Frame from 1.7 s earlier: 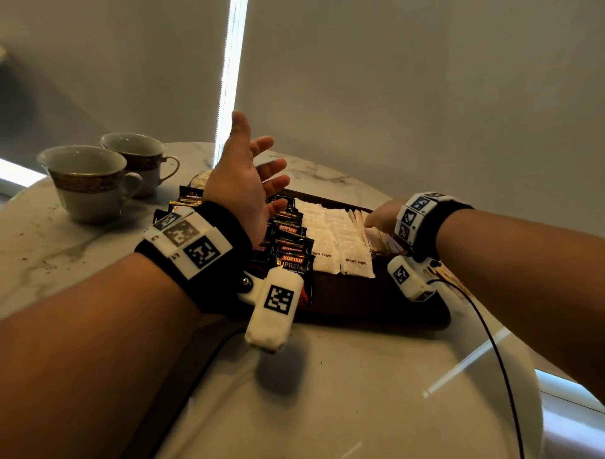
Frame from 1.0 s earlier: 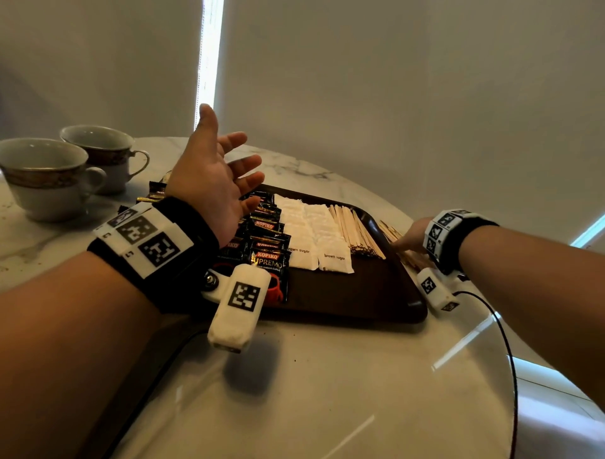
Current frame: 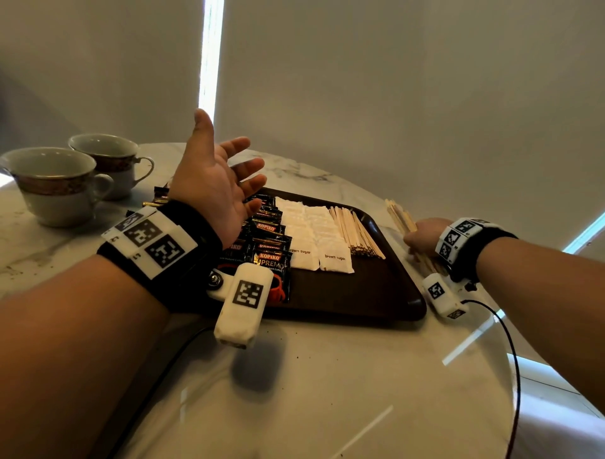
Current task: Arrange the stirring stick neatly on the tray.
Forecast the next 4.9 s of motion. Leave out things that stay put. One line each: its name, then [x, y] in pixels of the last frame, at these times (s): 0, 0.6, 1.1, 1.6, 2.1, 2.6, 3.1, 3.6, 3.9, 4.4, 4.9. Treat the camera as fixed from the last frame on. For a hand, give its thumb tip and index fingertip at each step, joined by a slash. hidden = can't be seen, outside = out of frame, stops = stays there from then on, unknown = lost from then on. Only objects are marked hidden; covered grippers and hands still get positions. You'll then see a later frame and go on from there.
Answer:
bundle of wooden stirring sticks: [414, 237] [312, 177] [304, 203] [320, 208] [314, 205] [248, 151] [249, 148] [268, 154] [273, 156] [344, 216] [352, 214]
left hand: [198, 113]/[255, 142] [293, 149]/[308, 175] [311, 180]/[316, 185] [323, 197]/[318, 206] [319, 195]/[317, 207] [256, 135]/[262, 145] [283, 150]/[274, 150] [292, 162]/[285, 165] [296, 165]/[286, 171] [330, 233]/[331, 228] [328, 223]/[328, 214]
right hand: [404, 236]/[414, 248] [283, 178]/[282, 190] [272, 217]/[264, 207] [278, 228]/[266, 204] [281, 233]/[291, 183] [283, 218]/[283, 200] [323, 156]/[253, 203] [335, 150]/[254, 198] [341, 145]/[266, 189] [302, 170]/[305, 177] [408, 118]/[361, 135]

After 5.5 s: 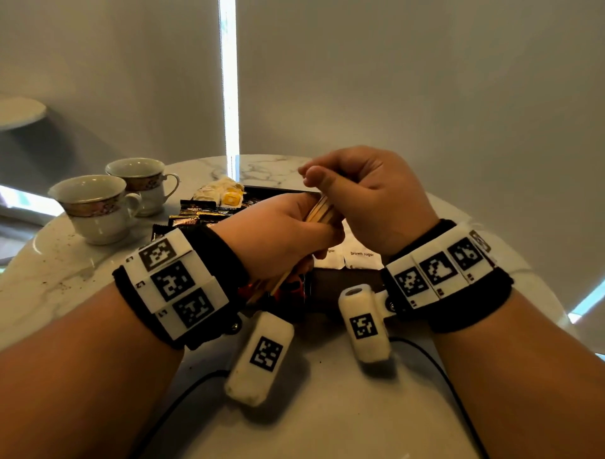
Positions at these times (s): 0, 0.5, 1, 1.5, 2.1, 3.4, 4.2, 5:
bundle of wooden stirring sticks: [310, 227] [309, 221] [311, 244] [261, 148] [263, 152] [323, 200] [309, 225] [239, 144]
left hand: [344, 230]/[342, 232] [348, 218]/[344, 213] [357, 245]/[344, 252] [288, 118]/[288, 133] [294, 128]/[290, 137] [346, 224]/[334, 214] [343, 241]/[327, 240] [261, 101]/[258, 124]
right hand: [311, 165]/[303, 164] [420, 91]/[352, 104] [381, 120]/[308, 133] [351, 131]/[284, 203] [354, 139]/[261, 190] [306, 169]/[325, 189] [502, 83]/[386, 65] [366, 130]/[291, 188]

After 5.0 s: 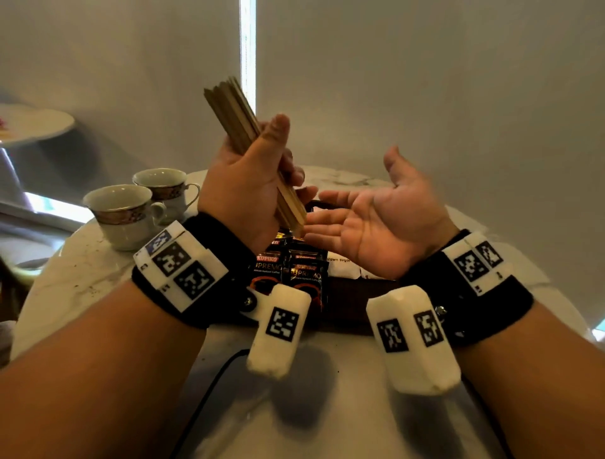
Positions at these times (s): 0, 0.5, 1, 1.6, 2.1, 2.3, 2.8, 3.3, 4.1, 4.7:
bundle of wooden stirring sticks: [263, 159] [288, 162] [294, 164] [332, 208] [321, 215] [315, 218] [317, 221] [319, 222] [275, 167] [291, 188]
left hand: [285, 119]/[281, 139] [319, 136]/[312, 153] [329, 147]/[320, 166] [358, 223]/[358, 221] [356, 216]/[352, 207] [349, 226]/[344, 219] [352, 225]/[346, 217] [350, 230]/[350, 227] [276, 119]/[279, 142] [310, 148]/[304, 169]
right hand: [384, 145]/[309, 199] [399, 133]/[292, 170] [394, 140]/[290, 181] [323, 180]/[338, 192] [342, 147]/[338, 185] [446, 101]/[394, 134] [399, 119]/[363, 151] [319, 172]/[321, 184] [293, 197]/[296, 211] [300, 220]/[302, 227]

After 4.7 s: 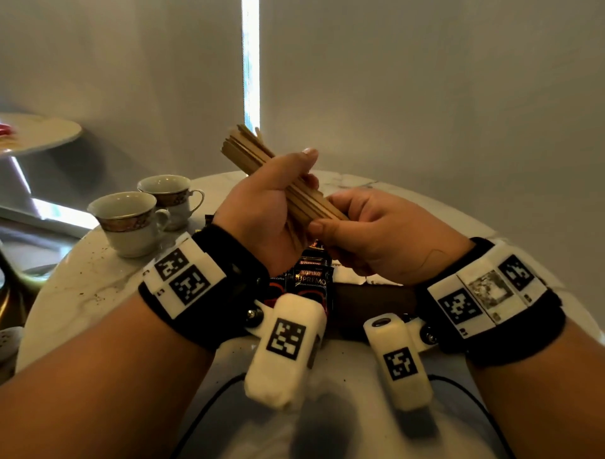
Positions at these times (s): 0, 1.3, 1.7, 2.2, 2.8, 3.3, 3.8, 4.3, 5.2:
bundle of wooden stirring sticks: [295, 194] [329, 226] [328, 231] [313, 216] [322, 229] [251, 164] [268, 173] [276, 169] [332, 217]
left hand: [314, 153]/[308, 175] [367, 215]/[365, 217] [371, 225]/[359, 224] [359, 192]/[345, 212] [363, 208]/[353, 221] [254, 113]/[258, 138] [287, 134]/[289, 156] [311, 146]/[312, 165] [358, 227]/[362, 207]
right hand: [305, 226]/[306, 233] [349, 160]/[339, 170] [427, 128]/[413, 131] [363, 174]/[350, 168] [340, 180]/[347, 179] [381, 156]/[319, 200] [411, 137]/[314, 171] [315, 217]/[301, 217] [330, 187]/[335, 191]

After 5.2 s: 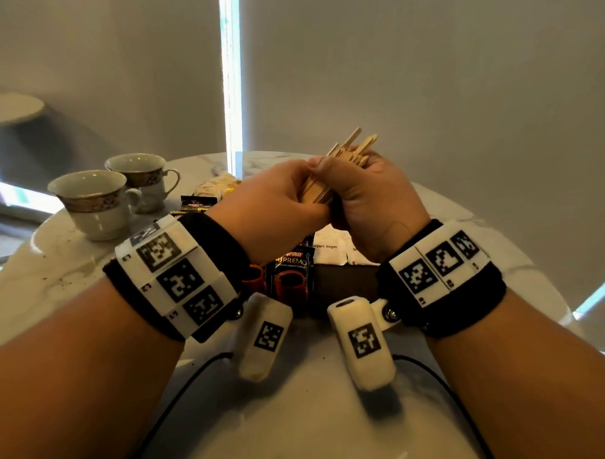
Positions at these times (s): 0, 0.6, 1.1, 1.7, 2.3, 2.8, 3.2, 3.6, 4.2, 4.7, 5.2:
bundle of wooden stirring sticks: [312, 194] [307, 222] [304, 218] [316, 205] [314, 181] [330, 187] [330, 181] [318, 180] [364, 227] [416, 207] [395, 213]
left hand: [338, 204]/[342, 183] [333, 229]/[340, 221] [333, 226]/[332, 218] [325, 144]/[301, 163] [239, 96]/[276, 116] [333, 171]/[324, 193] [324, 150]/[321, 180] [303, 140]/[296, 184] [344, 183]/[331, 220] [272, 120]/[300, 148] [267, 121]/[297, 149]
right hand: [309, 162]/[315, 167] [402, 61]/[334, 113] [326, 135]/[308, 164] [323, 174]/[347, 182] [326, 147]/[346, 168] [346, 155]/[367, 169] [348, 149]/[368, 165] [338, 146]/[349, 167] [360, 237]/[347, 209] [406, 213]/[407, 207] [388, 216]/[393, 216]

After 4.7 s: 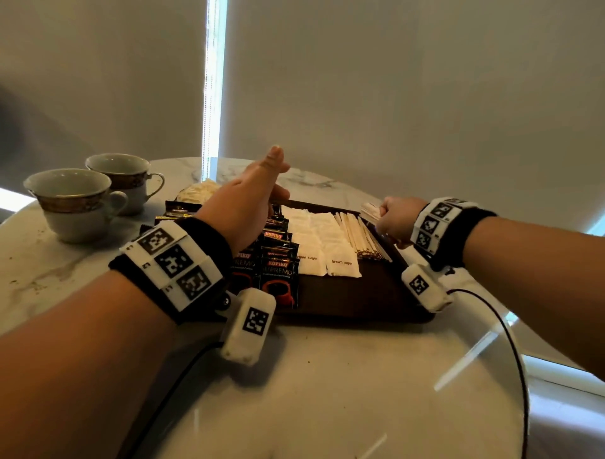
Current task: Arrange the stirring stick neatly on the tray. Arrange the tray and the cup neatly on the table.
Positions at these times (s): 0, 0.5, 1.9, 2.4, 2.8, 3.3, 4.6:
bundle of wooden stirring sticks: [388, 225] [368, 229] [369, 235] [369, 235] hidden hidden hidden
dark brown serving tray: [283, 262] [283, 262] [283, 262] [283, 262] [283, 262] [283, 262] [278, 197]
left hand: [274, 142]/[293, 166] [268, 142]/[289, 167] [289, 170]/[292, 187] [302, 194]/[302, 204] [303, 196]/[304, 206] [343, 249]/[343, 267] [266, 210]/[262, 214]
right hand: [379, 230]/[380, 225] [362, 232]/[366, 232] [382, 227]/[385, 228] [392, 239]/[384, 239] [364, 255]/[369, 257] [409, 272]/[412, 273] [360, 223]/[363, 222]

